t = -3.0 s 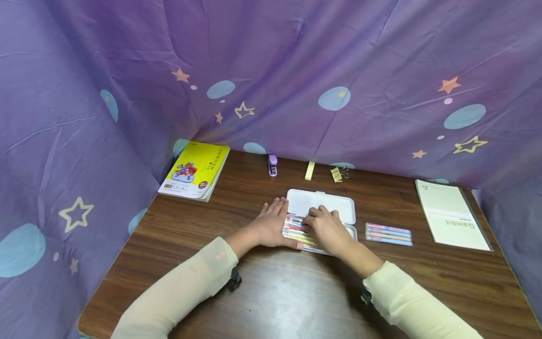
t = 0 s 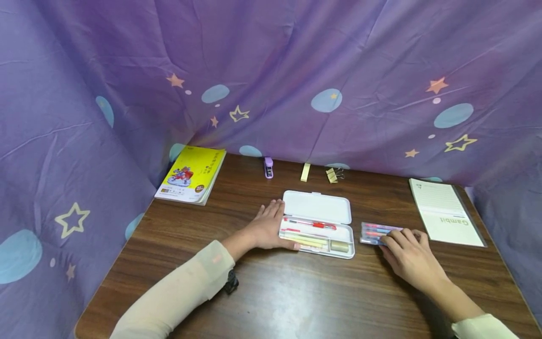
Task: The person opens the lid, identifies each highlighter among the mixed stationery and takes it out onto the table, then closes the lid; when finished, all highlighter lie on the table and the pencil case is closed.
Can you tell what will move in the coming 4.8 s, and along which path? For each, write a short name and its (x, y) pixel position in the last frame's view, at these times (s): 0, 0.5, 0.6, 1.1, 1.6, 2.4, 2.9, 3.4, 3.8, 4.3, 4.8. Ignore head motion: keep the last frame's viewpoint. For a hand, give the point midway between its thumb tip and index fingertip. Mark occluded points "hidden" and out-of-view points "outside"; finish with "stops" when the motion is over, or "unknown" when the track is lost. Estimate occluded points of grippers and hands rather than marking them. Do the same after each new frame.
right hand: (386, 241) (390, 242) (390, 242) (386, 241) (345, 240) (329, 243) (328, 241) (327, 241) (326, 245) stops

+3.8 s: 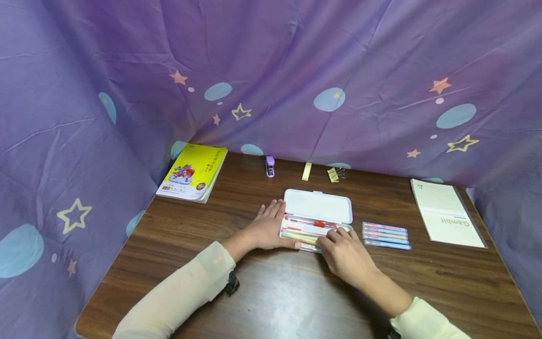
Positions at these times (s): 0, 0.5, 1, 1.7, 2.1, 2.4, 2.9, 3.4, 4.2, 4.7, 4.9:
yellow highlighter: (305, 239) (305, 239) (305, 239) (305, 239) (305, 238) (306, 237) (310, 238) (326, 237) (365, 243) (377, 245) (381, 246)
right hand: (327, 244) (324, 243) (325, 244) (314, 242) (311, 241) (311, 242) (321, 239) (339, 237) (373, 240) (386, 245) (390, 246)

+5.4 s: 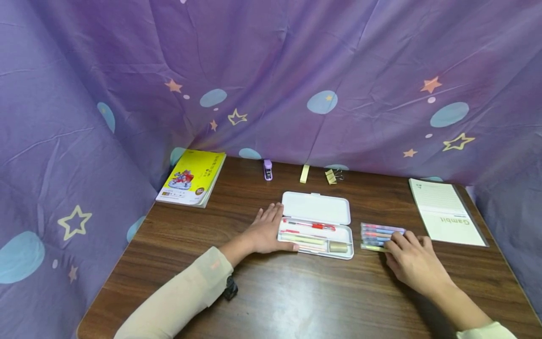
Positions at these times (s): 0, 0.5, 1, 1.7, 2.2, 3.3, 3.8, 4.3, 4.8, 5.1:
peach highlighter: (303, 247) (303, 247) (303, 247) (303, 247) (303, 247) (303, 247) (305, 245) (311, 243) (331, 243) (347, 244)
right hand: (393, 249) (392, 251) (390, 249) (329, 235) (322, 235) (314, 245) (313, 248) (317, 243) (334, 242) (351, 243)

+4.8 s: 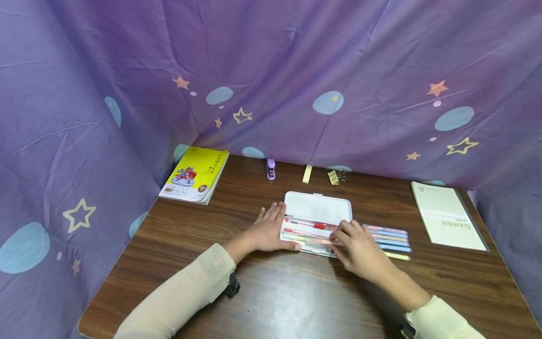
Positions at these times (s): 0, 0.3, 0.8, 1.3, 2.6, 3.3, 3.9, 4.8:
peach highlighter: (334, 243) (350, 244) (372, 248) (384, 257) hidden (387, 258) stops
pale yellow-green highlighter: (303, 239) (303, 239) (303, 239) (303, 239) (303, 239) (303, 239) (306, 240) (345, 240)
right hand: (336, 243) (353, 244) (378, 251) (390, 259) (354, 245) (320, 242) (316, 242) (355, 241)

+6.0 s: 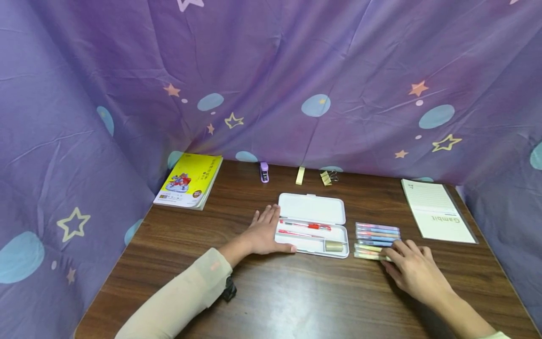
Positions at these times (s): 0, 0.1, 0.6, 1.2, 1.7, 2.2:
right hand: (385, 257) (384, 257) (383, 251) (335, 201) (338, 199) (320, 226)

